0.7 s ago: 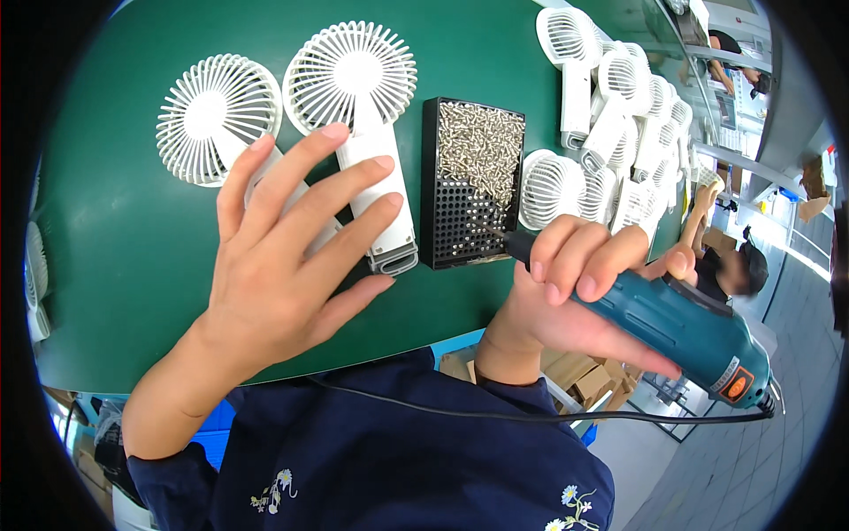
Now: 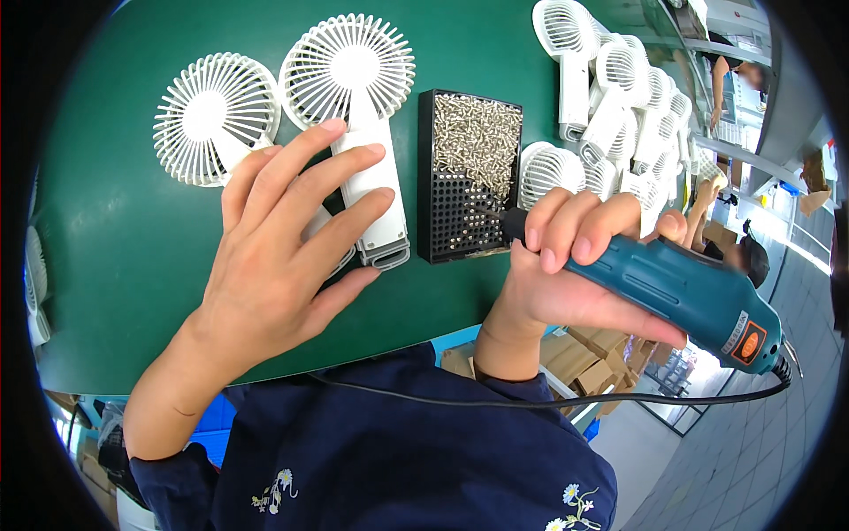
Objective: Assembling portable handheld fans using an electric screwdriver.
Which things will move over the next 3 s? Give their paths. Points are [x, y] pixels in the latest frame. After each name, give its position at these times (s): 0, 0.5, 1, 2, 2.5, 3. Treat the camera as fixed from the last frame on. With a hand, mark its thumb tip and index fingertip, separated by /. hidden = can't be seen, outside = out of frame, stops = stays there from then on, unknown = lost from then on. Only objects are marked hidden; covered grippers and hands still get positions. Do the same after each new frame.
teal electric screwdriver: [663, 287] [667, 361] [586, 408] [668, 282] [663, 279] [673, 321]
left hand: [343, 273]/[379, 199] [345, 280]/[393, 191] [362, 278]/[393, 181] [347, 276]/[398, 183] unknown
right hand: [678, 355]/[694, 215] [698, 422]/[729, 290] [601, 449]/[614, 335] [677, 348]/[694, 213] [676, 344]/[693, 209] [685, 390]/[720, 260]

